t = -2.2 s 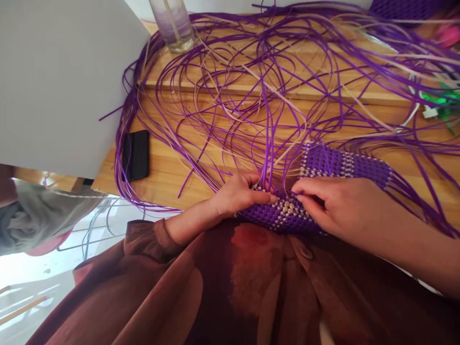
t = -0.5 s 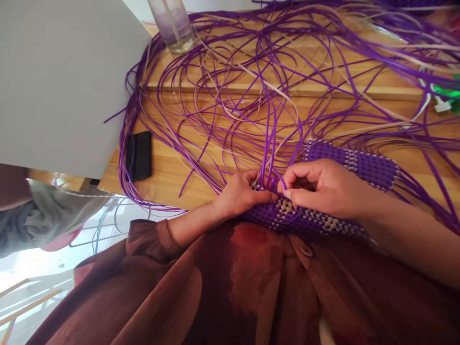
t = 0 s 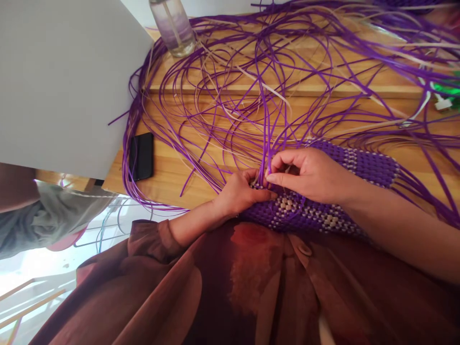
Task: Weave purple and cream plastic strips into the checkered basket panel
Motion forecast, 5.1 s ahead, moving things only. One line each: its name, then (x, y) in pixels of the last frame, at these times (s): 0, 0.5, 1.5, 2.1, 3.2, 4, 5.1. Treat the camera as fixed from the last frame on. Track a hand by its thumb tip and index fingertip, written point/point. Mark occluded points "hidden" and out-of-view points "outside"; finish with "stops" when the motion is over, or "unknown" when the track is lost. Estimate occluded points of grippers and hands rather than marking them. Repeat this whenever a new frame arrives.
purple plastic weaving strip: (269, 172) (272, 172) (308, 155) (279, 185) (283, 189) (292, 205) (276, 181)
left hand: (278, 195)/(272, 186) (281, 196)/(271, 184) (279, 193)/(273, 185) (281, 189)/(274, 188) (283, 188)/(277, 189) (281, 187)/(272, 192) (285, 195)/(278, 193)
right hand: (268, 178)/(272, 181) (273, 171)/(276, 173) (292, 166)/(305, 147) (290, 189)/(284, 189) (287, 191)/(287, 196) (317, 217)/(296, 215) (280, 183)/(282, 186)

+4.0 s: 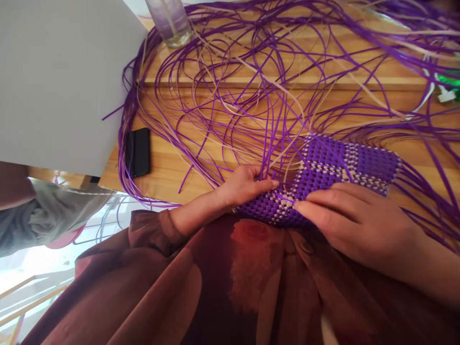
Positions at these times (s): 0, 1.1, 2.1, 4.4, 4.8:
purple plastic weaving strip: (292, 200) (276, 176) (282, 183) (282, 161) (273, 161)
right hand: (317, 212)/(295, 210) (279, 178)/(281, 181) (286, 183)/(286, 185) unknown

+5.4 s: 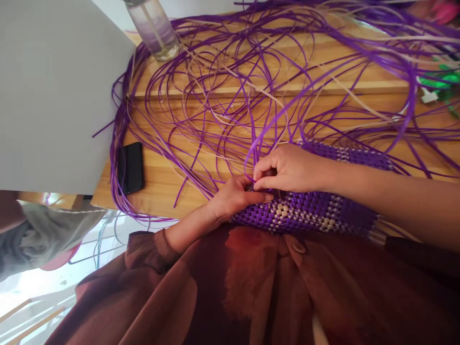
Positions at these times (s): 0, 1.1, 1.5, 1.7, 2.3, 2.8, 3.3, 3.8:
purple plastic weaving strip: (254, 172) (266, 188) (265, 188) (267, 189) (267, 192) (265, 202) (273, 216) (272, 219)
left hand: (276, 199)/(270, 194) (270, 191)/(262, 190) (268, 192)/(261, 191) (269, 196)/(260, 192) (269, 196)/(258, 193) (267, 195)/(257, 193) (268, 193)/(256, 194) (269, 190)/(262, 194)
right hand: (256, 185)/(261, 188) (270, 190)/(267, 191) (268, 192)/(267, 194) (269, 193)/(270, 194) (271, 190)/(272, 193) (275, 213)/(271, 213) (278, 227)/(283, 229) (280, 233)/(283, 239)

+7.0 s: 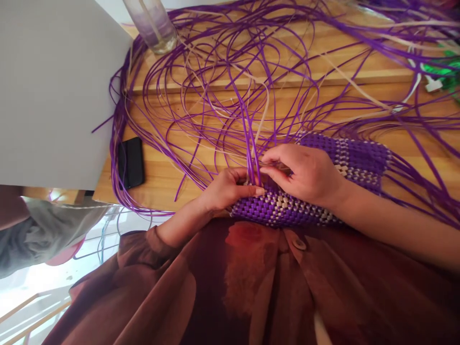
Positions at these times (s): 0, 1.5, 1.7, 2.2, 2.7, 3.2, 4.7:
purple plastic weaving strip: (259, 169) (265, 181) (265, 180) (258, 176) stops
left hand: (266, 194)/(265, 186) (265, 193)/(267, 185) (269, 193)/(267, 186) (274, 192)/(269, 183) (272, 192)/(269, 181) (272, 192)/(270, 180) (269, 190)/(253, 163)
right hand: (269, 166)/(261, 162) (268, 184)/(273, 192) (266, 179)/(264, 181) (260, 176)/(257, 177) (265, 175)/(262, 178) (264, 176)/(257, 179) (257, 174)/(257, 175)

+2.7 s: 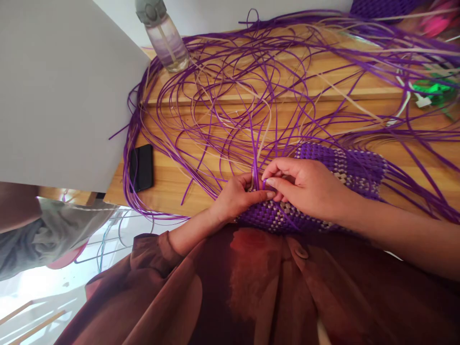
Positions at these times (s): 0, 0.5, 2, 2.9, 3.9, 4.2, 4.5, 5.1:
purple and cream checkered woven panel: (318, 196) (318, 194) (317, 199) (317, 196) (318, 190) stops
purple plastic weaving strip: (264, 182) (261, 183) (261, 182) (260, 176) (275, 185) (279, 189) (280, 188) (280, 213)
left hand: (275, 197)/(272, 187) (274, 197)/(272, 186) (272, 195)/(256, 170) (272, 196)/(263, 182) (272, 189)/(262, 185) (273, 187)/(264, 185) (275, 189)/(267, 188) (273, 187)/(267, 189)
right hand: (268, 181)/(265, 184) (266, 181)/(260, 185) (260, 181)/(260, 181) (259, 175)/(260, 174) (280, 188)/(269, 183) (281, 186)/(280, 191) (282, 188)/(282, 192) (278, 223)/(285, 222)

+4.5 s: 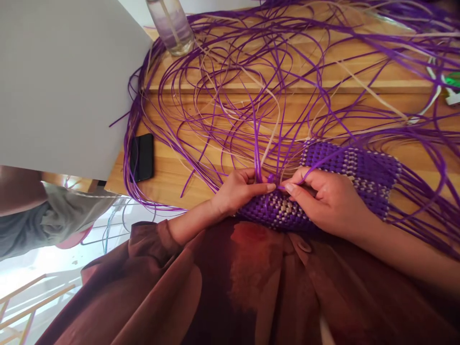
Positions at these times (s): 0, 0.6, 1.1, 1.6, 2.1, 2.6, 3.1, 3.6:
purple and cream checkered woven panel: (323, 188) (322, 190) (322, 191) (322, 190) (324, 197) stops
purple plastic weaving strip: (283, 187) (281, 213) (281, 199) (281, 208) (272, 177) (289, 196) (275, 185) (267, 181)
right hand: (286, 186)/(285, 191) (278, 222)/(285, 222) (288, 204)/(285, 201) (296, 206)/(288, 216) (274, 176)/(274, 181) (296, 199)/(296, 203) (277, 186)/(282, 188) (272, 183)/(274, 181)

